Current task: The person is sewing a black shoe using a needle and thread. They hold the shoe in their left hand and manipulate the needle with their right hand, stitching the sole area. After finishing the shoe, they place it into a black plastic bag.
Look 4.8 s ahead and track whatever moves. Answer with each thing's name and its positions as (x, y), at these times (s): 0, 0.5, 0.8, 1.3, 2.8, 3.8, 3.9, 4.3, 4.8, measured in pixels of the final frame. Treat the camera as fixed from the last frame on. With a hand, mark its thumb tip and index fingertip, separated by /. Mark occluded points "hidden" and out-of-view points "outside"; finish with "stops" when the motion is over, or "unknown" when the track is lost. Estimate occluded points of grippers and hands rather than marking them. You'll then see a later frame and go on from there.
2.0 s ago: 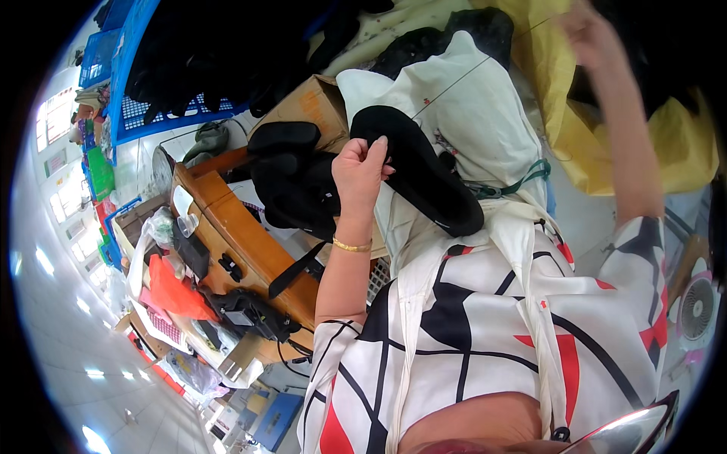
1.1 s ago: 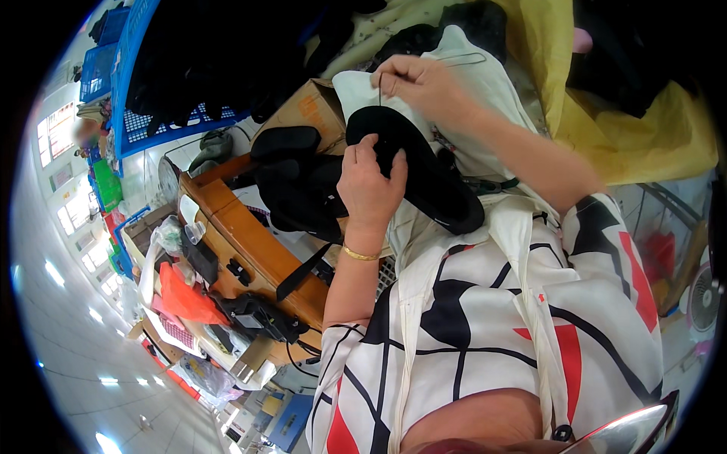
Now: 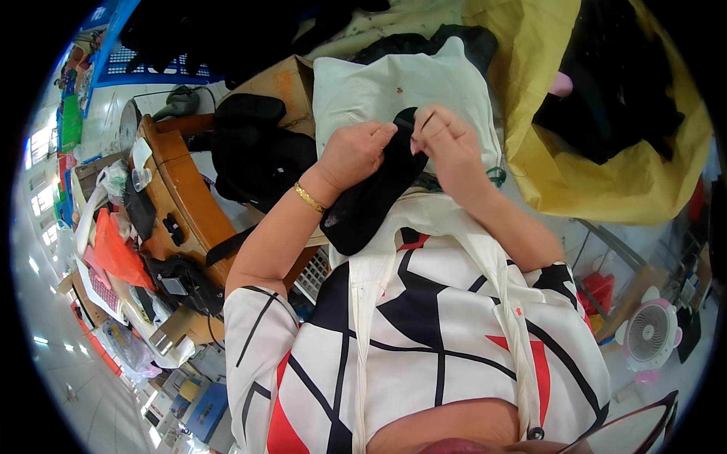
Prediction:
black cloth shoe: (375, 187) (387, 184) (385, 192) (383, 192) (389, 187) (388, 184) (388, 186) (387, 188) (381, 193)
needle with black thread: (413, 138) (429, 112) (451, 131) (406, 142) (606, 133) (440, 139) (428, 147) (406, 135) (390, 144)
left hand: (381, 145)/(395, 129) (384, 132)/(387, 129) (414, 158)/(403, 167) (394, 159)/(385, 161) (398, 145)/(373, 152) (402, 135)/(394, 148) (413, 144)/(402, 162) (400, 149)/(399, 154) (398, 145)/(399, 150)
right hand: (422, 121)/(416, 139) (437, 117)/(437, 111) (461, 131)/(462, 130) (421, 141)/(423, 137) (622, 130)/(618, 131) (444, 148)/(447, 139) (434, 154)/(439, 144) (421, 138)/(420, 132) (400, 143)/(399, 140)

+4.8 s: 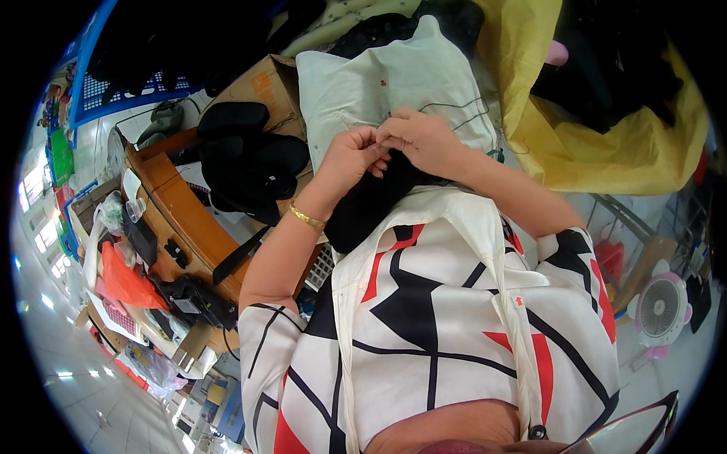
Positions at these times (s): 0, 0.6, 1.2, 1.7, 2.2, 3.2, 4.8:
needle with black thread: (378, 142) (624, 42) (642, 34) (462, 39) hidden hidden hidden
small thread snips: (437, 178) (437, 178) (437, 178) (437, 178) (437, 178) (391, 140) (449, 177)
left hand: (388, 141)/(390, 145) (385, 140)/(384, 144) (388, 142)/(385, 140) (382, 135)/(378, 137) (371, 132)/(369, 133) (375, 129)/(377, 130) (403, 171)/(386, 173)
right hand: (389, 140)/(388, 137) (645, 42)/(641, 40) unknown

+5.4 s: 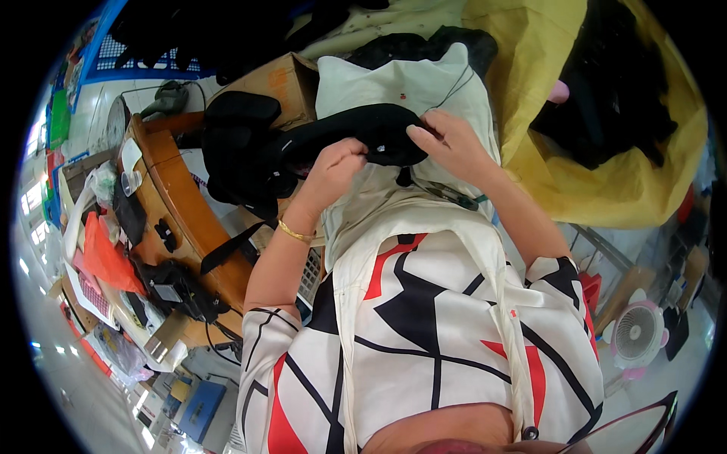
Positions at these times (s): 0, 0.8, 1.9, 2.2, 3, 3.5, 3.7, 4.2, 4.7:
black cloth shoe: (346, 134) (551, 29) hidden hidden hidden hidden hidden hidden hidden
needle with black thread: hidden hidden (470, 117) (442, 126) (415, 139) (419, 127) (401, 158) (396, 165) (396, 178)
small black fabric bow: (404, 176) (404, 176) (404, 176) (403, 168) (379, 138) (385, 149) (386, 163) (388, 173) (391, 185)
left hand: (366, 161)/(366, 161) (392, 152)/(390, 141) (357, 144)/(353, 139) (402, 156)/(396, 155) (378, 137)/(377, 132) (377, 159)/(380, 143) (377, 166)/(383, 151) (378, 176)/(383, 161) (386, 189)/(387, 176)
right hand: (414, 132)/(430, 134) (594, 93)/(574, 82) (477, 120)/(472, 120) (446, 145)/(443, 132) (399, 140)/(403, 139) (422, 136)/(416, 134) (420, 157)/(414, 155) (421, 169)/(407, 163) (410, 176)/(401, 176)

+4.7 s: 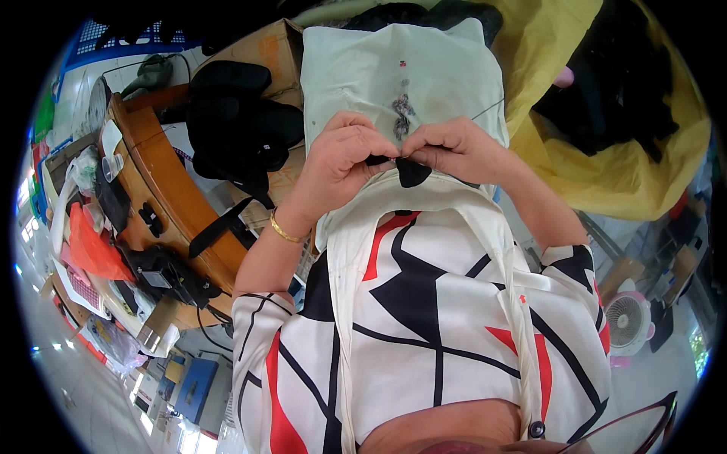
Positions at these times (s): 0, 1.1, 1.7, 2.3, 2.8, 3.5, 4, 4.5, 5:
black cloth shoe: (226, 153) (226, 153) (226, 153) (226, 153) (226, 153) (226, 153) (238, 152) (336, 132) (330, 131)
needle with black thread: (400, 155) (405, 167) (400, 171) (392, 165) (613, 81) (408, 109) (411, 100) (405, 104) (366, 118)
small black fabric bow: (398, 166) (404, 178) (404, 180) (387, 164) (391, 135) (379, 117) (383, 109) (386, 107) hidden
left hand: (389, 168)/(392, 154) (397, 179)/(401, 167) (396, 183)/(400, 169) (394, 168)/(396, 155) (383, 142)/(382, 134) (363, 115)/(354, 108) (233, 131)/(225, 132) (356, 168)/(334, 134) (340, 129)/(347, 120)
right hand: (415, 155)/(405, 154) (421, 169)/(409, 173) (408, 168)/(388, 139) (407, 180)/(406, 175) (637, 87)/(635, 98) (418, 117)/(412, 105) (412, 111)/(411, 103) (405, 112)/(401, 110) (377, 140)/(371, 133)

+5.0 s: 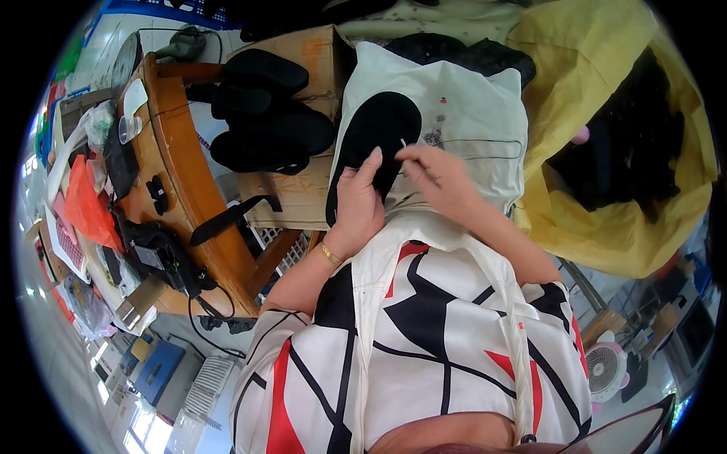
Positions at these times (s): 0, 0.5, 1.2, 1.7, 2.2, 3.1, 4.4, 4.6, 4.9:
black cloth shoe: (366, 150) (366, 146) (366, 148) (368, 151) (368, 151) (369, 159) (446, 148) stops
needle with black thread: (403, 145) (387, 143) (393, 148) (398, 151) (399, 153) (417, 111) (626, 203) (642, 225) (537, 166)
left hand: (376, 150)/(383, 143) (372, 146)/(379, 141) (378, 149)/(382, 139) (381, 150)/(387, 143) (379, 150)/(387, 145) (407, 162)/(408, 161) (445, 182)/(428, 171) (440, 184)/(428, 175) (431, 171)/(434, 172)
right hand: (409, 169)/(405, 161) (403, 153)/(402, 150) (411, 156)/(407, 153) (409, 158)/(409, 156) (409, 161)/(407, 155) (418, 116)/(416, 123) (640, 199)/(638, 201) (650, 217)/(647, 218) (539, 175)/(536, 169)

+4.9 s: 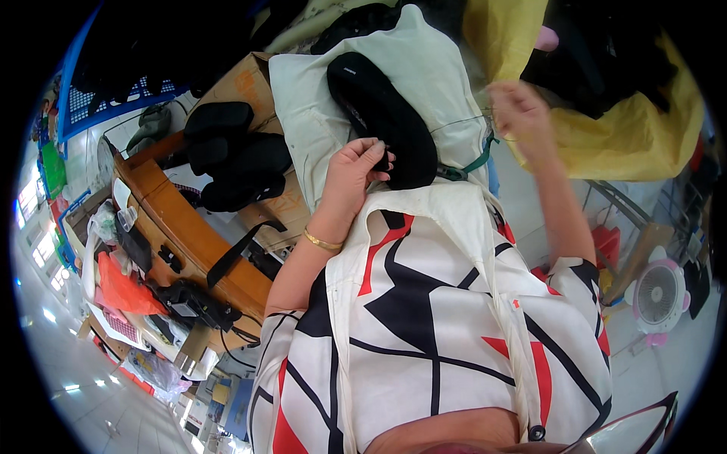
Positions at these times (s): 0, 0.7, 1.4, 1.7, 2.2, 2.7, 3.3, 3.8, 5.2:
black cloth shoe: (386, 117) (381, 116) (381, 116) (379, 113) (377, 115) (376, 115) (362, 124) stops
needle with black thread: (492, 90) (393, 147) (393, 147) (405, 152) (415, 151) (413, 161) (381, 126) (360, 157) (379, 161)
small black fabric bow: hidden (382, 158) (382, 158) (398, 162) (410, 151) (409, 154) (374, 158) (364, 166) (379, 180)
left hand: (379, 144)/(386, 144) (375, 141)/(389, 146) (375, 141)/(389, 147) (387, 150)/(389, 145) (402, 153)/(401, 151) (403, 157)/(405, 156) (379, 162)/(378, 158) (381, 169)/(381, 163) (367, 184)/(374, 175)
right hand: (498, 99)/(493, 94) (411, 151)/(406, 145) (412, 151)/(406, 146) (414, 156)/(419, 159) (415, 155)/(423, 160) (424, 152)/(405, 134) (390, 137)/(386, 133) (366, 155)/(375, 153) (399, 162)/(392, 157)

